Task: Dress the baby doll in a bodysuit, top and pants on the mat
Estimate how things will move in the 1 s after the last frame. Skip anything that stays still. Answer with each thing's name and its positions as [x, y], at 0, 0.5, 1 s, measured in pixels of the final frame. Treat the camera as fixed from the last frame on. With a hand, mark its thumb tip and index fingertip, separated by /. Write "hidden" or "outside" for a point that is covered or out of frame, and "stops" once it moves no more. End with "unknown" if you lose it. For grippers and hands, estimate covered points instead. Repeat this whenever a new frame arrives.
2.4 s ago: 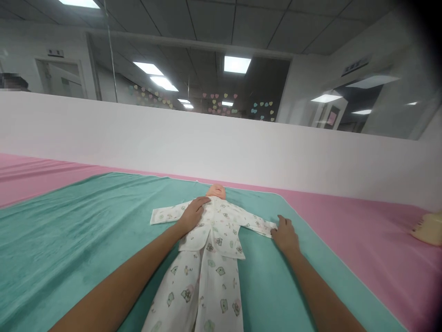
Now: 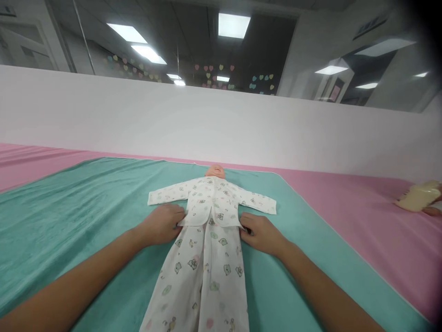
left hand: [181, 224]/[179, 230] [181, 231]/[178, 240] [195, 233]/[182, 244]
right hand: [243, 232]/[247, 237] [242, 219]/[249, 231] [229, 233]/[237, 247]

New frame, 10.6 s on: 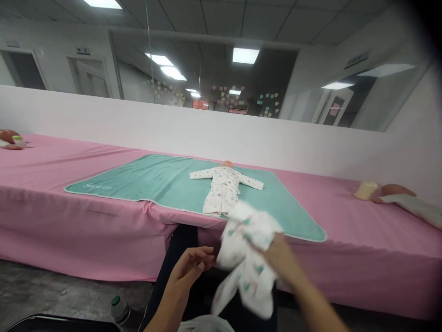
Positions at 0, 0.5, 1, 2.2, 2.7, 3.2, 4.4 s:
white baby clothes with teal print: [247, 255] [317, 171] [290, 213] stops
left hand: [205, 262]/[204, 257] [217, 265]/[217, 264] [203, 196]/[204, 195] [219, 204]/[219, 190] unknown
right hand: [250, 240]/[249, 227] [297, 178]/[300, 175] [265, 196]/[267, 193] [231, 203]/[233, 192] unknown

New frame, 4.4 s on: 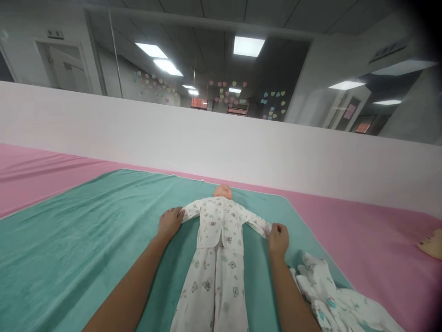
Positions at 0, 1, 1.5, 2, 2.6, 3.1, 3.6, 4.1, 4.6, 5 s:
white baby top with bear print: [221, 221] [219, 229] [220, 229] [216, 229] [219, 227] [219, 228] [225, 214] [221, 227] [238, 219] [248, 228]
left hand: [184, 211]/[184, 208] [215, 204]/[224, 199] [216, 204]/[225, 199] [217, 205]/[225, 204] [219, 211]/[224, 210] [217, 212]/[223, 214] unknown
right hand: [272, 224]/[270, 226] [222, 201]/[222, 205] [226, 198]/[226, 203] [224, 209]/[228, 217] [226, 214]/[228, 223] [230, 212]/[229, 220] [220, 228]/[223, 233] [227, 224]/[231, 230] [252, 226]/[250, 233] [272, 232]/[272, 237]

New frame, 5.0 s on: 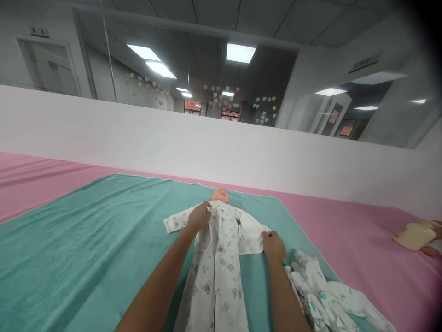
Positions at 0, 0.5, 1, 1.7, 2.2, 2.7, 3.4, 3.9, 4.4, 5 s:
baby doll: [220, 196] [220, 196] [218, 197] [224, 196] [224, 196] [221, 200] [225, 199] [221, 201] [209, 200] [204, 193]
white baby top with bear print: [245, 231] [243, 231] [191, 229] [191, 226] [191, 230] [187, 234] [248, 233] [252, 235] [251, 236] hidden
left hand: [206, 212]/[208, 207] [180, 211]/[180, 215] [180, 212]/[181, 216] [173, 210]/[173, 214] [171, 212]/[172, 213] [174, 213]/[176, 213] [224, 213]/[224, 212] [241, 226]/[246, 216] [229, 221]/[232, 216] [225, 208]/[230, 205]
right hand: [268, 233]/[267, 238] [250, 220]/[254, 215] [201, 213]/[199, 208] [200, 211]/[202, 207] [200, 211]/[201, 206] [210, 208]/[210, 203] [260, 231]/[263, 227] [270, 231]/[270, 234] [287, 231]/[287, 233] unknown

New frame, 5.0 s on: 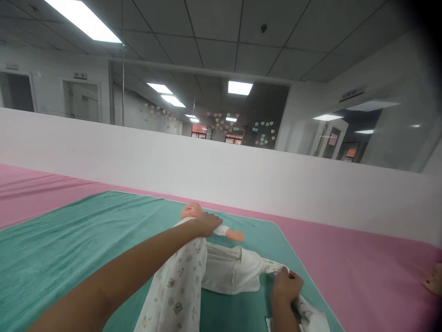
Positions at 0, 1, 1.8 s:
baby doll: [191, 214] [193, 230] [193, 230]
left hand: [211, 232]/[217, 229] [181, 243]/[179, 238] [167, 268]/[163, 267]

